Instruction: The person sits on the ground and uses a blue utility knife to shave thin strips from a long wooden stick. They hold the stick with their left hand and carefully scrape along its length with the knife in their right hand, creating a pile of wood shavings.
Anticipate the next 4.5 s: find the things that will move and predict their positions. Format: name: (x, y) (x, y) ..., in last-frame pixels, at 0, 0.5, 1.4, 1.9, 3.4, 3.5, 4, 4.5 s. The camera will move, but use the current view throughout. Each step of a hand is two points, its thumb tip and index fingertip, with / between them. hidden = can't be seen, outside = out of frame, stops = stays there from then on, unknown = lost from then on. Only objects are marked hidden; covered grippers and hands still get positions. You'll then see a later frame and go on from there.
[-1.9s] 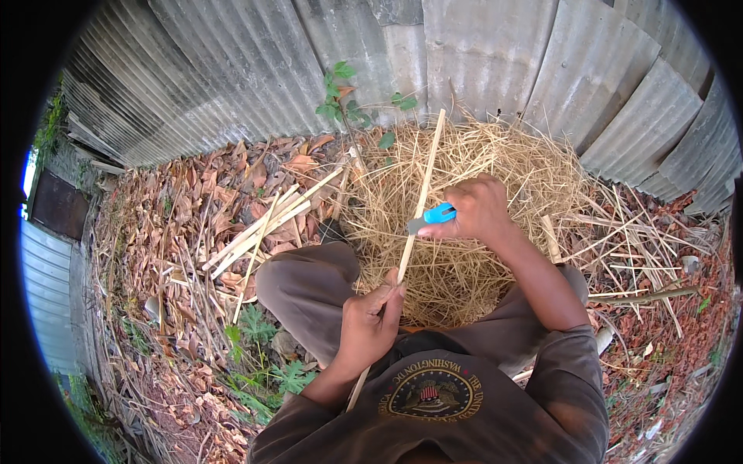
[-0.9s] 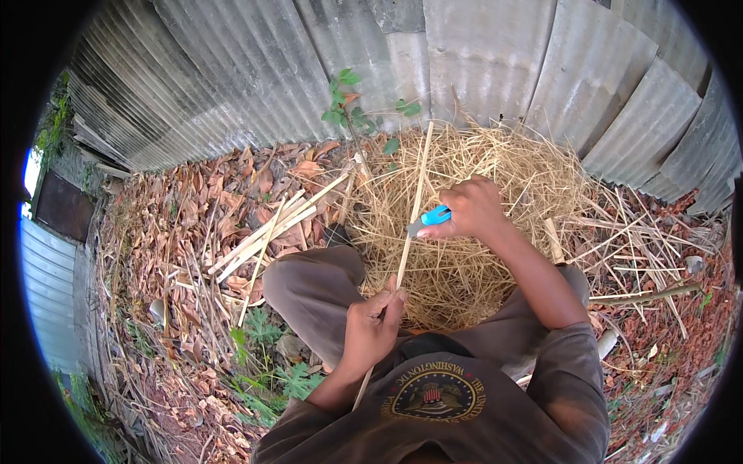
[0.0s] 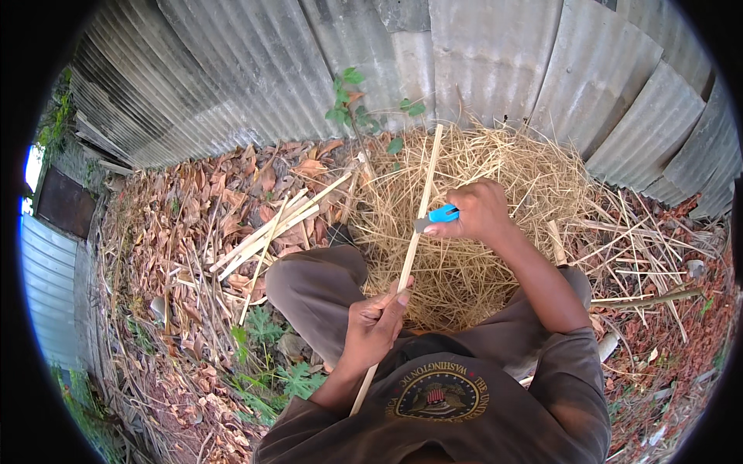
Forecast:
long pale wooden stick: (407, 268) (401, 265) (392, 282) (405, 277) (384, 295) (392, 282) (394, 270) (397, 275)
blue utility knife: (442, 215) (458, 205) (510, 146) (442, 230) (520, 144) (472, 183) (440, 239) (438, 223)
left hand: (405, 297)/(413, 280) (391, 300)/(402, 286) (391, 324)/(401, 309) (396, 312)/(409, 299) (379, 331)/(387, 318) (385, 320)/(395, 308) (387, 311)/(396, 305) (394, 309)/(402, 295)
right hand: (425, 238)/(463, 215) (437, 216)/(470, 213) (484, 147)/(507, 166) (423, 252)/(463, 232) (502, 130)/(520, 159) (455, 183)/(481, 196) (419, 260)/(454, 243) (419, 245)/(459, 223)

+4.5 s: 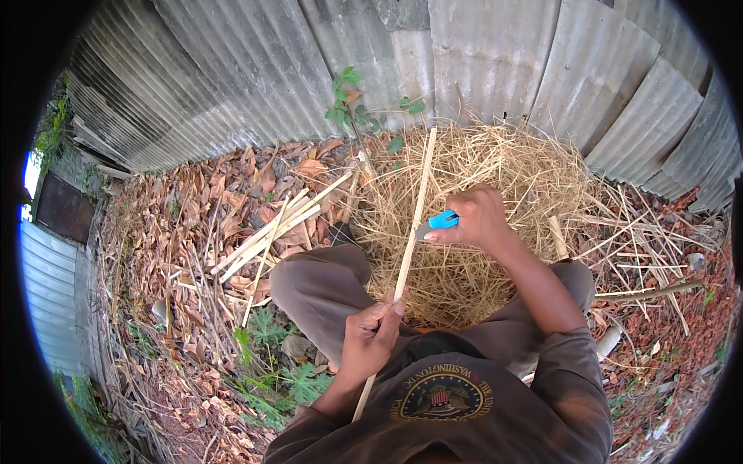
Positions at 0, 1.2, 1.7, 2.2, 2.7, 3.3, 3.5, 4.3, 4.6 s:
long pale wooden stick: (403, 274) (407, 283) (391, 286) (411, 285) (402, 281) (404, 279) (386, 286) (402, 279) (404, 284)
blue utility knife: (442, 220) (443, 224) (497, 161) (450, 213) (445, 245) (441, 223) (527, 142) (431, 241) (435, 227)
left hand: (401, 307)/(408, 293) (406, 316)/(411, 296) (385, 328)/(391, 310) (407, 330)/(414, 312) (391, 322)/(400, 315) (402, 315)/(404, 304) (378, 332)/(384, 325) (399, 316)/(399, 306) (402, 322)/(400, 312)
right hand: (424, 243)/(462, 221) (429, 242)/(464, 222) (480, 159)/(502, 181) (430, 229)/(468, 218) (428, 262)/(462, 243) (426, 240)/(465, 220) (498, 127)/(518, 158) (414, 265)/(452, 241) (422, 241)/(461, 222)

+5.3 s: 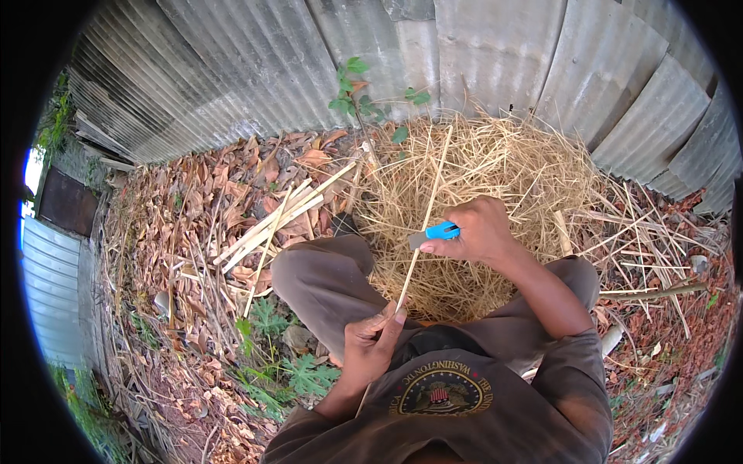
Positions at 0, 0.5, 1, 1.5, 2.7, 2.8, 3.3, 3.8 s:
long pale wooden stick: (410, 273) (409, 278) (403, 275) (434, 297) (406, 276) stops
blue utility knife: (440, 232) (451, 210) (439, 232) (496, 149) (441, 225) (452, 199) (501, 169) (437, 245)
left hand: (401, 316)/(406, 302) (404, 320)/(408, 303) (392, 317)/(404, 304) (409, 340)/(424, 329) (397, 315)/(399, 287) (398, 320)/(400, 293) (391, 327)/(393, 300) (395, 323)/(397, 294)
right hand: (422, 253)/(463, 235) (431, 229)/(471, 207) (423, 245)/(459, 232) (472, 149)/(496, 171) (422, 249)/(460, 223) (433, 214)/(471, 206) (486, 166)/(502, 193) (418, 266)/(459, 245)

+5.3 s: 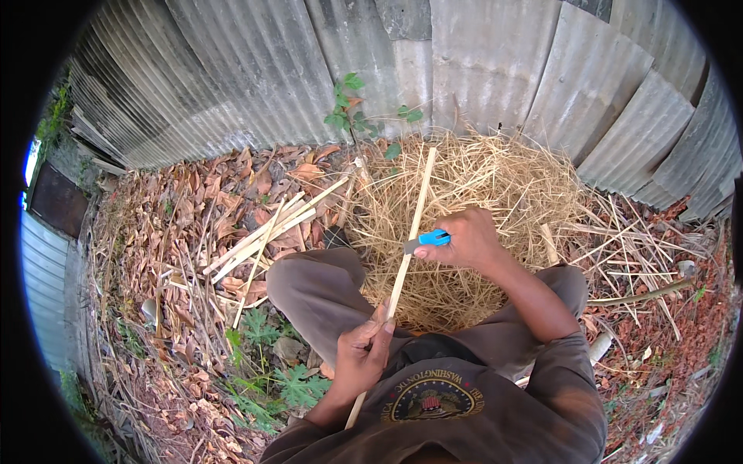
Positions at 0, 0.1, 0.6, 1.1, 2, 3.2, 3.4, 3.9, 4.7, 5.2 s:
blue utility knife: (433, 239) (437, 224) (439, 210) (430, 246) (434, 219) (442, 219) (439, 219) (428, 255) (437, 226) (440, 221)
left hand: (390, 327)/(390, 301) (390, 327)/(390, 303) (392, 322)/(395, 296) (385, 328)/(383, 307) (397, 335)/(395, 312) (393, 330)/(394, 320) stops
right hand: (415, 255)/(449, 242) (418, 241)/(451, 233) (421, 221)/(455, 216) (412, 263)/(448, 248) (423, 223)/(457, 220) (426, 237)/(460, 222) (423, 228)/(460, 218) (413, 273)/(445, 254) (419, 246)/(459, 232) (422, 240)/(461, 223)

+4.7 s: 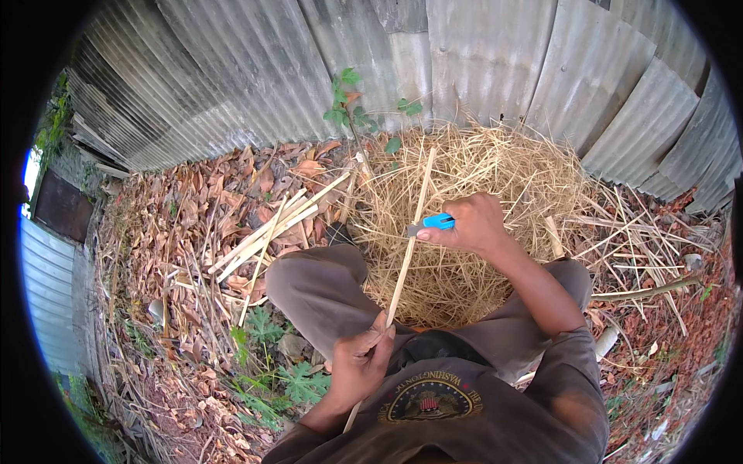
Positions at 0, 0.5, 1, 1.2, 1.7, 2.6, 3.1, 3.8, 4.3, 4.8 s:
long pale wooden stick: (397, 290) (400, 291) (402, 292) (400, 289) (404, 294) (400, 296) (400, 292) (392, 291) (397, 292) (418, 308)
blue utility knife: (437, 222) (439, 216) (449, 235) (458, 207) (459, 180) (438, 243) (441, 224) (434, 237) (438, 217) (500, 160)
left hand: (392, 333)/(390, 318) (393, 333)/(391, 321) (391, 338)/(398, 323) (390, 334)/(399, 320) (393, 337)/(402, 326) (389, 341)/(397, 331) (391, 335)/(399, 332) (384, 335)/(388, 322) (393, 340)/(394, 323) (397, 355)/(398, 333)
right hand: (418, 243)/(460, 227) (421, 236)/(461, 217) (434, 246)/(464, 232) (433, 232)/(469, 224) (439, 190)/(474, 198) (419, 262)/(454, 246) (425, 237)/(461, 225) (416, 254)/(454, 240) (421, 229)/(458, 219) (500, 149)/(506, 188)

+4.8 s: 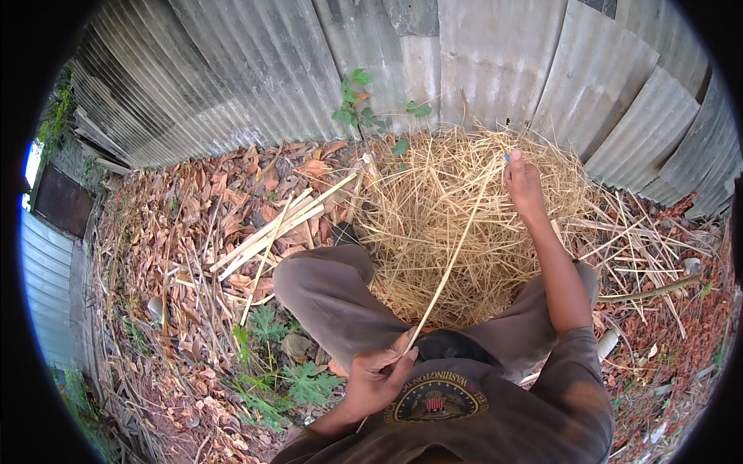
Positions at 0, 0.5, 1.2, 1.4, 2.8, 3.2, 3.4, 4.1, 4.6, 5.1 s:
long pale wooden stick: (432, 304) (420, 290) (419, 297) (413, 297) (411, 293) (421, 303) (409, 292) (412, 295) stops
blue utility knife: (509, 161) (457, 229) (459, 201) (513, 155) (451, 216) (511, 151) (455, 232) (465, 196) (522, 152) (450, 235)
left hand: (411, 351)/(412, 329) (408, 339)/(406, 317) (411, 352)/(413, 335) (400, 347)/(406, 333) (405, 335)/(412, 317) (406, 352)/(415, 338) (396, 338)/(405, 325) (399, 339)/(409, 324) (398, 346)/(403, 327) (404, 343)/(411, 328)
right hand: (509, 151)/(514, 189) (438, 249)/(473, 233) (448, 196)/(483, 205) (497, 145)/(513, 175) (435, 234)/(471, 218) (494, 139)/(511, 172) (437, 249)/(474, 235) (447, 207)/(480, 208) (504, 140)/(517, 173) (432, 252)/(468, 238)

